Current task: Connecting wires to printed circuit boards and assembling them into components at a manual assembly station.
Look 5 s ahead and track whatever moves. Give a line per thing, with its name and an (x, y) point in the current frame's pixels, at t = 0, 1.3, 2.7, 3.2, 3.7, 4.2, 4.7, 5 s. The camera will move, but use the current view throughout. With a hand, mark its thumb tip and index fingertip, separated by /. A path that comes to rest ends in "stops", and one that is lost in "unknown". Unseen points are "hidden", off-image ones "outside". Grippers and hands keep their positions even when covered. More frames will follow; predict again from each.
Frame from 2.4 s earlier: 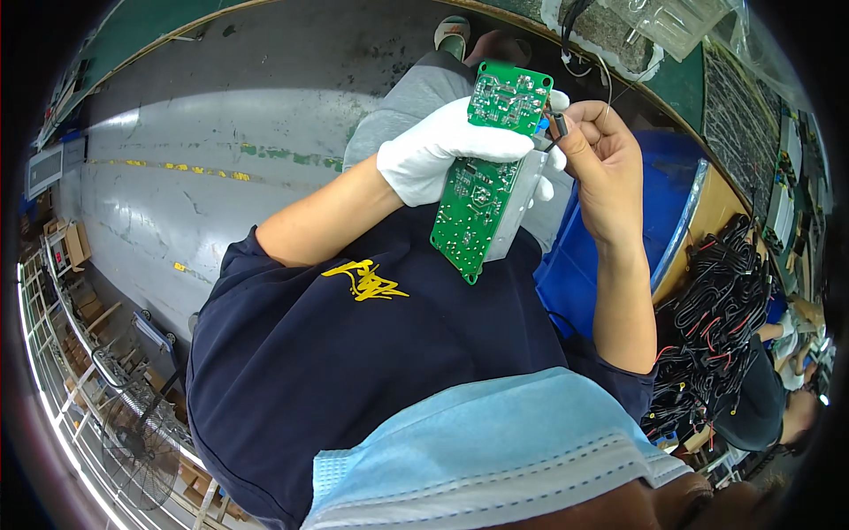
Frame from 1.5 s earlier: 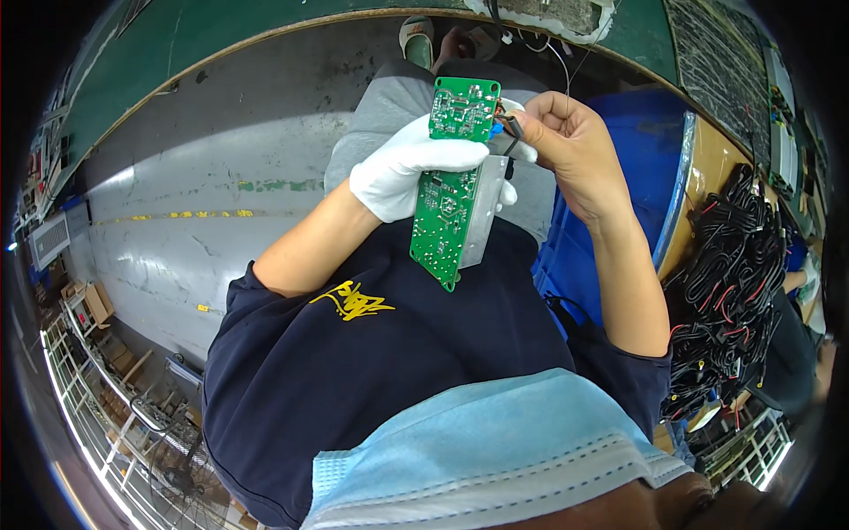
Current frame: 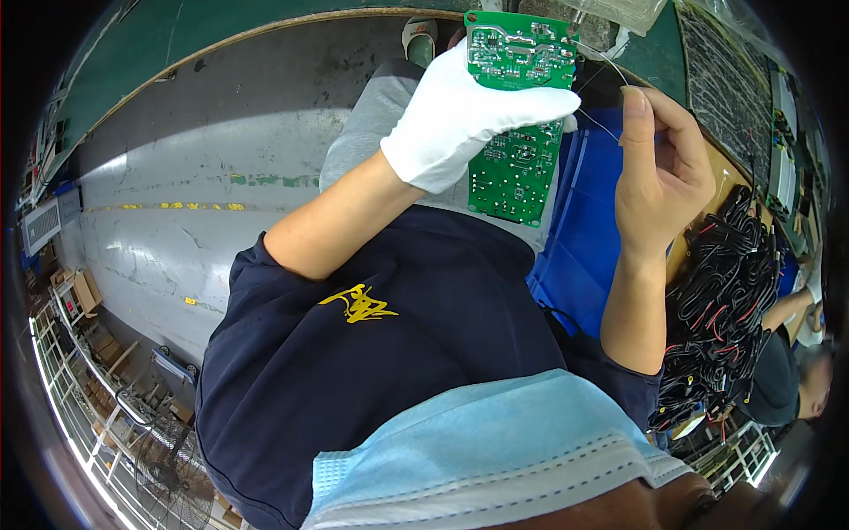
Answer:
green circuit board with metal heatsink: (517, 119) (512, 110) (509, 109) (505, 104) (506, 109) (470, 126) (265, 124) hidden
bundled black cable: hidden hidden hidden hidden hidden hidden (389, 96) outside
thin silver solder wire: hidden (607, 62) (600, 56) (591, 48) (605, 64) hidden hidden hidden
left hand: (570, 103)/(561, 82) (565, 107)/(551, 66) (564, 93)/(545, 35) (561, 102)/(558, 38) (558, 80)/(549, 37) (512, 115)/(515, 61) (241, 40)/(290, 19) unknown

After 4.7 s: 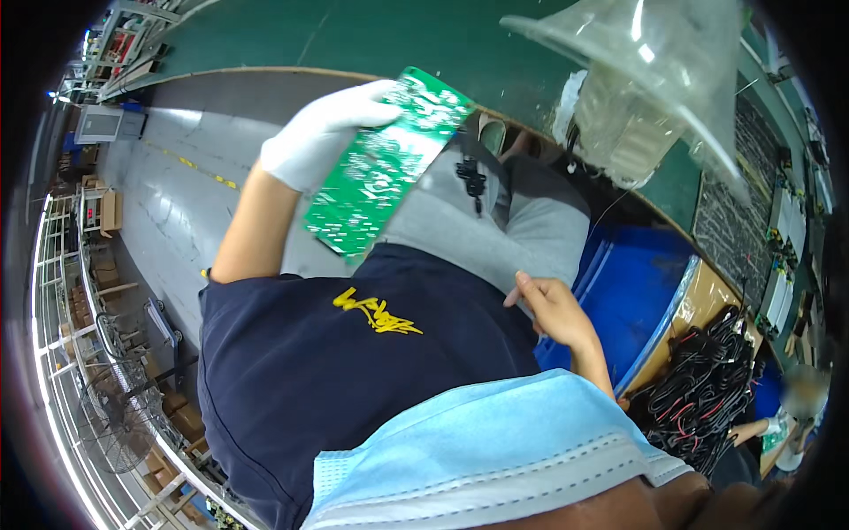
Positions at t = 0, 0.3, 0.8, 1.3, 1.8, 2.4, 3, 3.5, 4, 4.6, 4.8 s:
green circuit board with metal heatsink: (386, 164) outside outside stops
bundled black cable: (471, 179) (376, 12) outside stops
green circuit board with metal heatsink: hidden hidden hidden hidden hidden (777, 291) (777, 291) (777, 291) (777, 291) (797, 293) (814, 327)
bundled black cable: hidden hidden hidden hidden hidden hidden (727, 323) (751, 335) (749, 310) (767, 315) (782, 332)
right hand: (517, 276)/(511, 302) (520, 267)/(512, 300) (529, 267)/(524, 292) (531, 263)/(528, 288) (525, 269)/(525, 286) (671, 326)/(672, 329) (736, 291)/(745, 295) (795, 320)/(784, 325) (789, 285)/(783, 302) (786, 300)/(788, 319) (810, 324)/(810, 330)

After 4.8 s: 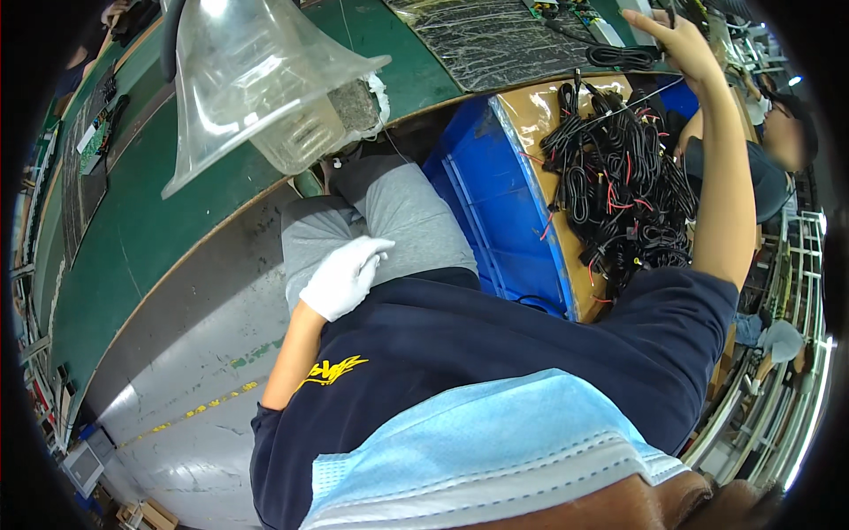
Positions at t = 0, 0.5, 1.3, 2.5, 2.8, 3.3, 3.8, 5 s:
green circuit board with metal heatsink: (637, 21) (402, 237) (355, 272) (344, 272) (352, 276) (350, 281) (347, 282) (348, 293)
bundled black cable: (621, 57) (489, 303) (396, 231) (364, 214) (379, 233) (381, 242) (376, 234) (380, 235)
left hand: (375, 261)/(389, 244) (397, 298)/(370, 201) (327, 295)/(346, 220) (328, 264)/(350, 221) (348, 251)/(362, 222) (347, 255)/(360, 229) (338, 260)/(370, 238) (353, 261)/(365, 239)
right hand: (633, 23)/(642, 27) (463, 280)/(459, 195) (384, 251)/(383, 242) (381, 214)/(377, 210) (395, 221)/(385, 212) (392, 236)/(386, 228) stops

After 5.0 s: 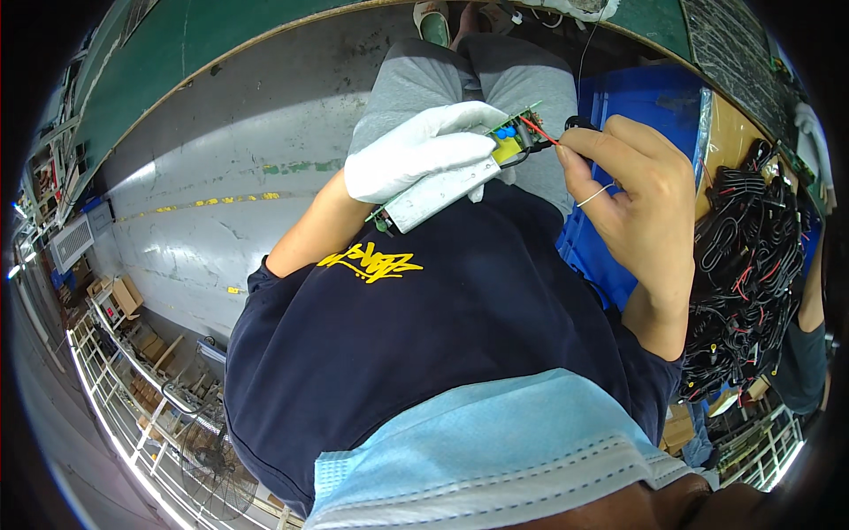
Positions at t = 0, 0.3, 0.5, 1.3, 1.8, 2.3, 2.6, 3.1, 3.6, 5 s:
green circuit board with metal heatsink: (451, 175) (461, 160) (476, 155) (481, 155) (470, 152) (474, 141) (483, 119) (499, 93) (497, 84) (497, 79)
bundled black cable: (552, 140) (535, 132) (522, 121) (542, 111) (540, 100) (542, 88) (541, 68) hidden hidden hidden
thin silver solder wire: (596, 195) (586, 166) (576, 147) hidden hidden hidden (654, 76) (596, 34) (588, 24) (586, 26)
left hand: (492, 145)/(512, 126) (494, 137)/(506, 106) (487, 124)/(499, 95) (498, 112)/(546, 90) (486, 95)/(544, 84) (491, 87)/(539, 73) (511, 74)/(536, 64) (528, 52)/(545, 41) (529, 41)/(545, 28) (532, 37)/(545, 28)
right hand: (570, 157)/(572, 142) (554, 141)/(559, 130) (544, 128)/(548, 116) (543, 107)/(557, 91) (554, 104)/(570, 87) (568, 89)/(564, 85) (627, 73)/(582, 67) (617, 58)/(622, 56) (605, 44)/(613, 38) (604, 49)/(610, 35)

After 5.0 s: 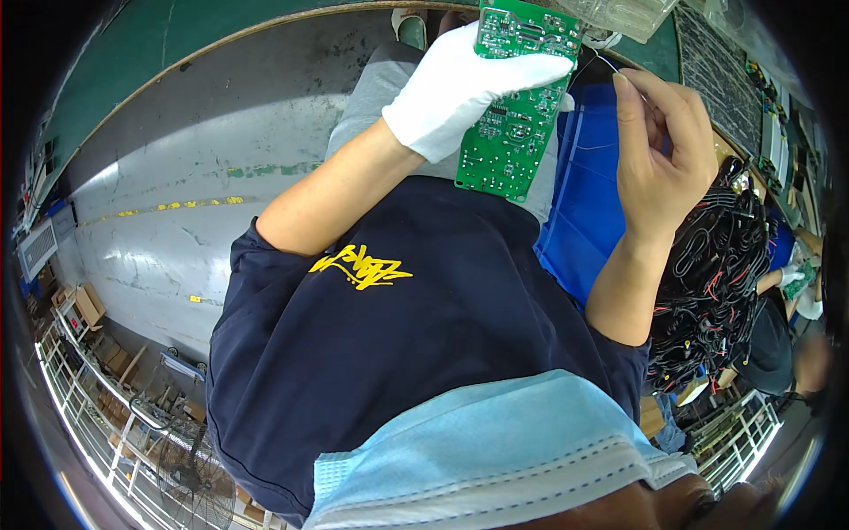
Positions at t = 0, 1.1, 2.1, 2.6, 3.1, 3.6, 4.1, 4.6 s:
green circuit board with metal heatsink: (516, 101) (516, 96) (452, 124) (187, 128) outside hidden hidden hidden
thin silver solder wire: (606, 61) (597, 42) hidden hidden hidden hidden hidden hidden
left hand: (560, 66)/(566, 57) (553, 55)/(555, 37) (471, 79)/(492, 68) (163, 91)/(186, 53) unknown
right hand: (619, 84)/(628, 73) (606, 54)/(612, 40) (608, 177)/(595, 176) (508, 175)/(506, 203) (497, 161)/(497, 191) (511, 156)/(508, 177) (508, 160)/(502, 180) (564, 191)/(565, 197)

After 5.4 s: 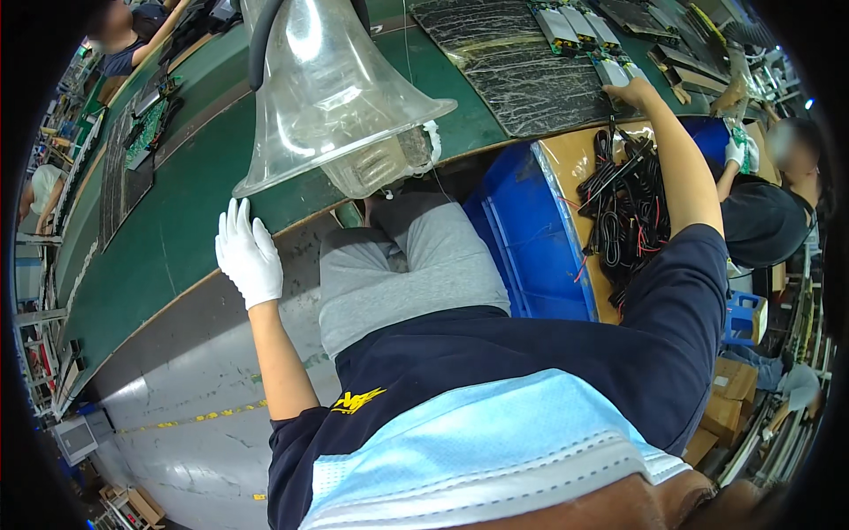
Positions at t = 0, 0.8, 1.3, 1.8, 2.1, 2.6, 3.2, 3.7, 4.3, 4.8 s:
green circuit board with metal heatsink: (612, 73) (488, 272) (390, 293) (394, 292) (395, 294) (411, 286) (416, 289) (415, 289) (401, 285) (377, 296)
bundled black cable: hidden hidden hidden hidden hidden (691, 225) (715, 222) (738, 232) (572, 236) (434, 284)
left hand: (256, 220)/(245, 201) (398, 296)/(383, 244) (376, 293)/(387, 255) (373, 287)/(388, 256) (376, 292)/(390, 260) (390, 280)/(407, 253) (397, 281)/(413, 255) (393, 281)/(413, 257) (381, 279)/(397, 249) (356, 279)/(387, 251)
right hand: (607, 90)/(629, 94) (528, 314)/(522, 268) (548, 217)/(552, 201) (607, 191)/(591, 174) (616, 173)/(600, 156) (698, 255)/(697, 242) (757, 221)/(750, 217) (814, 238)/(809, 220) (726, 218)/(708, 219) (426, 259)/(415, 245)

